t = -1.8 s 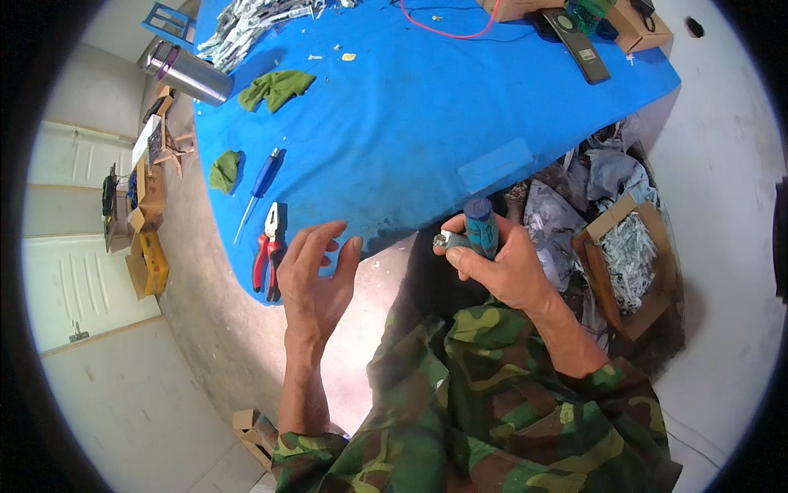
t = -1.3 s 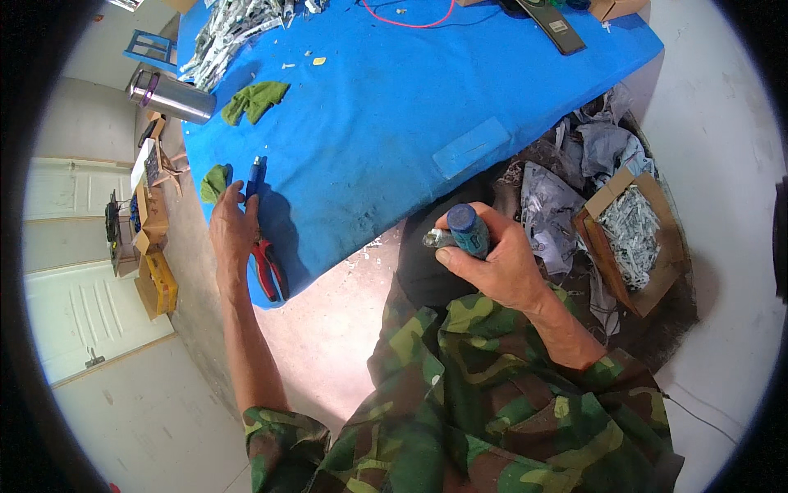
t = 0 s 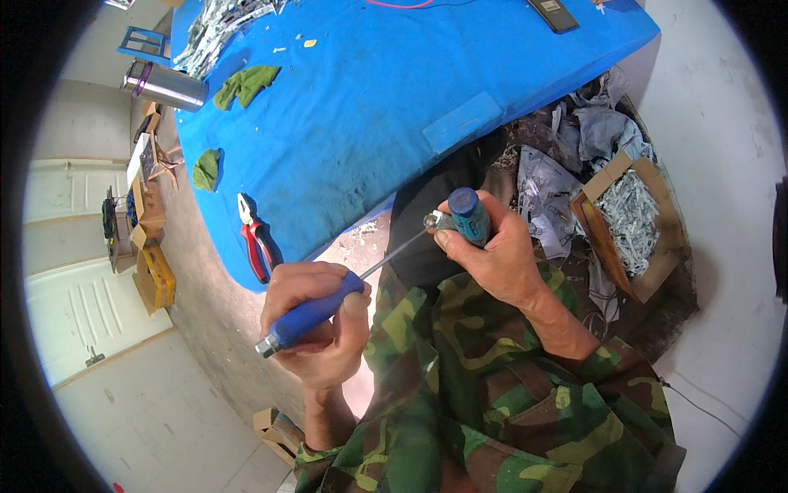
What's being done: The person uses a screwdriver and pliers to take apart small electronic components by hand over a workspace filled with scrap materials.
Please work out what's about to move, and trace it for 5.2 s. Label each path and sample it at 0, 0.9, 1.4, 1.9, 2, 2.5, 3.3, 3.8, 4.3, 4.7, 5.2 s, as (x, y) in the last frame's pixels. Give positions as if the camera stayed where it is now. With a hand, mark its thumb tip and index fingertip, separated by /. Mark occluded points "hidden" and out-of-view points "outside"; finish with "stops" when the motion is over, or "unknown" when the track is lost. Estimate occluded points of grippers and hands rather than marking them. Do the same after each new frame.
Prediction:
blue-handled screwdriver: (335, 299) (379, 310) (379, 312) (396, 306) (399, 297) (388, 285) (401, 294) (400, 334) (415, 308) (429, 294) (389, 297)
teal-handled screwdriver: (469, 217) (480, 215) (485, 206) (480, 210) (484, 211) (494, 208) (503, 206) (510, 201) (514, 199) (496, 217) (526, 194)
small metal cylindrical component: (438, 222) (448, 217) (451, 209) (450, 210) (455, 209) (463, 205) (469, 204) (479, 197) (476, 200) (461, 216) (488, 194)
left hand: (356, 295)/(330, 283) (395, 295)/(377, 288) (395, 300)/(374, 290) (411, 293)/(396, 287) (415, 291)/(401, 279) (409, 280)/(393, 268) (421, 290)/(397, 281) (428, 314)/(386, 322) (438, 299)/(408, 296) (442, 286)/(427, 283) (408, 290)/(378, 284)
right hand: (443, 235)/(443, 212) (453, 228)/(453, 208) (452, 222)/(456, 211) (455, 222)/(457, 204) (458, 219)/(460, 203) (460, 218)/(468, 205) (467, 215)/(468, 195) (476, 210)/(475, 194) (474, 210)/(472, 190) (465, 221)/(468, 202) (485, 204)/(486, 182)

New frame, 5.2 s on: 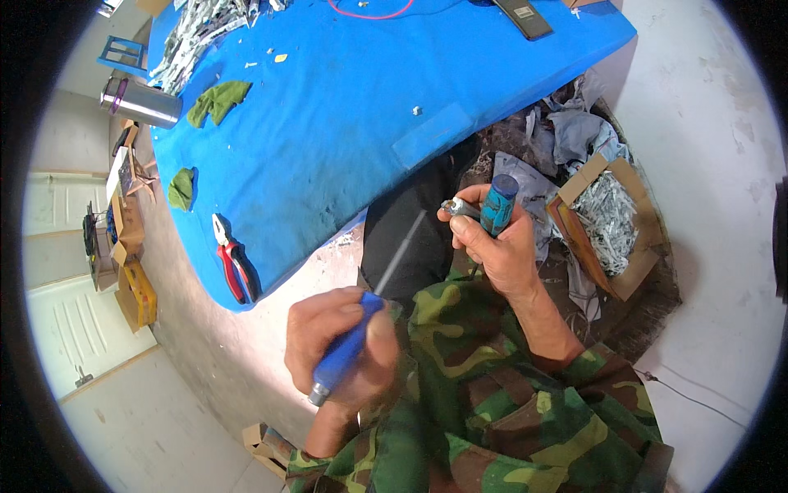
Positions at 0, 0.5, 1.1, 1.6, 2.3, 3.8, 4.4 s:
blue-handled screwdriver: (359, 323) (290, 229) (285, 212) (284, 211) (281, 213) (282, 201) (283, 198)
teal-handled screwdriver: (497, 207) (486, 130) (440, 103) (481, 117) (565, 172) (583, 206) (557, 204)
small metal cylindrical component: (459, 208) (465, 134) (423, 111) (445, 129) (530, 174) (576, 188) (552, 183)
small white cap fragment: (416, 111) (416, 111) (396, 98) (389, 110) (533, 164) hidden hidden
left hand: (380, 311)/(349, 307) (299, 236)/(289, 221) (292, 218)/(287, 201) (292, 215)/(284, 198) (286, 211)/(279, 195) (302, 216)/(278, 188) (315, 219)/(284, 189)
right hand: (456, 219)/(457, 196) (461, 144)/(469, 129) (425, 120)/(433, 104) (433, 139)/(434, 128) (514, 195)/(525, 161) (589, 184)/(575, 178) (572, 176)/(549, 174)

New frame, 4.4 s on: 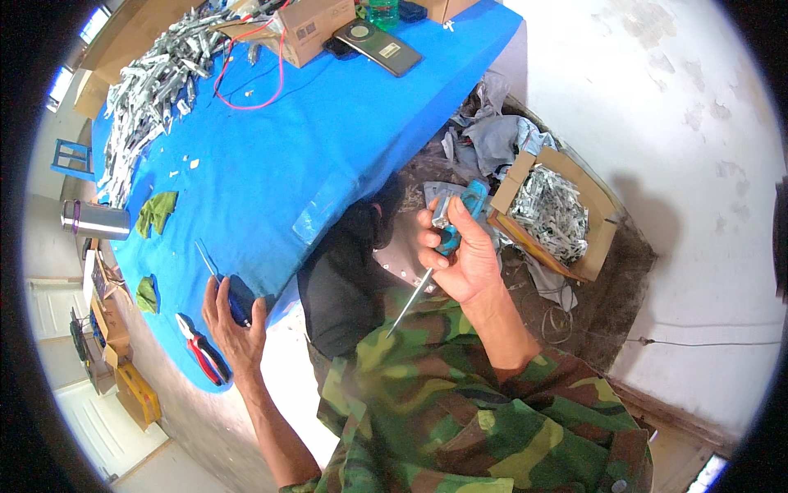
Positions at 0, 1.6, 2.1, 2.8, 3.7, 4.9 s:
blue-handled screwdriver: (225, 291) (212, 295) (151, 285) (161, 286) stops
teal-handled screwdriver: (453, 232) (375, 231) (257, 205) (171, 276) (162, 256) (151, 270)
small metal cylindrical component: (442, 214) (367, 214) (258, 205) (183, 298) hidden hidden
left hand: (257, 302)/(226, 281) (220, 300)/(208, 291) (162, 289)/(154, 286) (185, 307)/(175, 300) (177, 371)/(175, 372) (131, 269)/(144, 272)
right hand: (461, 200)/(437, 207) (367, 190)/(367, 202) (244, 183)/(256, 196) (174, 291)/(188, 292) (166, 265)/(175, 257) (169, 253)/(168, 247)

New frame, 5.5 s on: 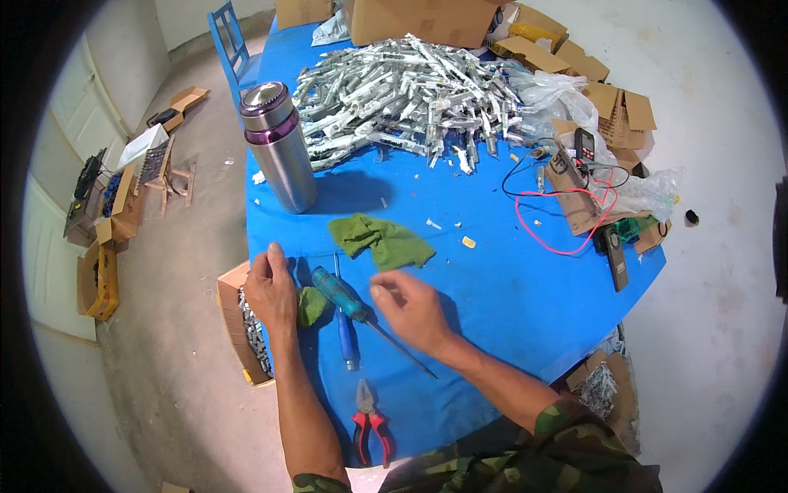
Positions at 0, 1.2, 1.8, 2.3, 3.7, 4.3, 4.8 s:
steel thermos with purple ring: (281, 148) (634, 263) (684, 271) (674, 259) (668, 259) stops
larger green cloth: (382, 240) (382, 240) (382, 240) (382, 240) (353, 233) (473, 236) (450, 227)
left hand: (273, 246)/(280, 262) (255, 244)/(264, 258) (236, 248)/(245, 253) (234, 247)/(242, 254) (264, 244)/(275, 259) stops
right hand: (372, 291)/(372, 278) (590, 284)/(605, 248) (674, 260)/(684, 264) (667, 250)/(675, 257) (364, 245)/(367, 230) (478, 233)/(477, 220) (453, 214)/(454, 209)

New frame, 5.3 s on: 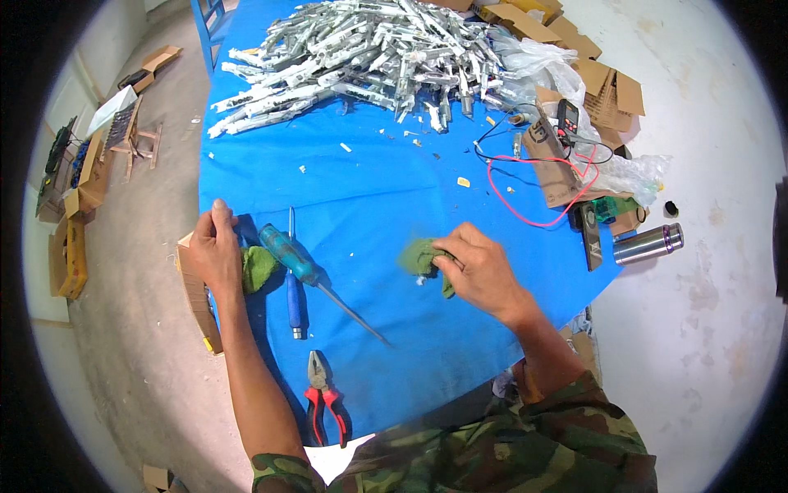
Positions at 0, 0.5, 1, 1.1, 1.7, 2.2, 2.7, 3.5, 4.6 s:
larger green cloth: (427, 260) (467, 129) (456, 235) stops
white plastic slotted piece: (433, 116) (433, 116) (433, 116) (433, 116) (433, 116) (436, 115) (454, 133) (539, 372) hidden
left hand: (218, 201)/(228, 219) (219, 202)/(227, 216) (222, 199)/(229, 216) (221, 200)/(229, 217) (223, 201)/(228, 218) (223, 202)/(231, 222) (222, 202)/(229, 218) (201, 193)/(204, 192) (218, 201)/(226, 216)
right hand: (441, 253)/(439, 238) (484, 145)/(484, 129) (477, 230)/(481, 205) (453, 253)/(456, 228) (452, 200)/(454, 193) (438, 130)/(445, 124) (462, 150)/(455, 146) (537, 374)/(525, 370) (554, 291)/(553, 284)

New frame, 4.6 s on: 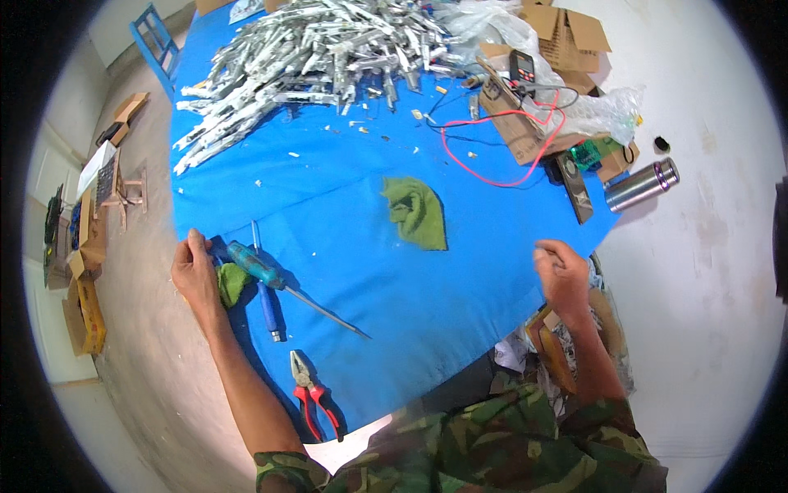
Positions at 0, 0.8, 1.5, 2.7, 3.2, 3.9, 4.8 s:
silvery wrapped component strip: hidden hidden hidden (379, 92) (373, 119) (369, 162) (377, 158)
short silvery component strip: (390, 92) (390, 92) hidden hidden (381, 94) (387, 125) (387, 125)
right hand: (538, 253)/(538, 245) (362, 130)/(363, 124) (381, 97)/(388, 98) (375, 99)/(391, 97) (371, 128)/(386, 129) (372, 181)/(388, 165) (377, 169)/(386, 161)

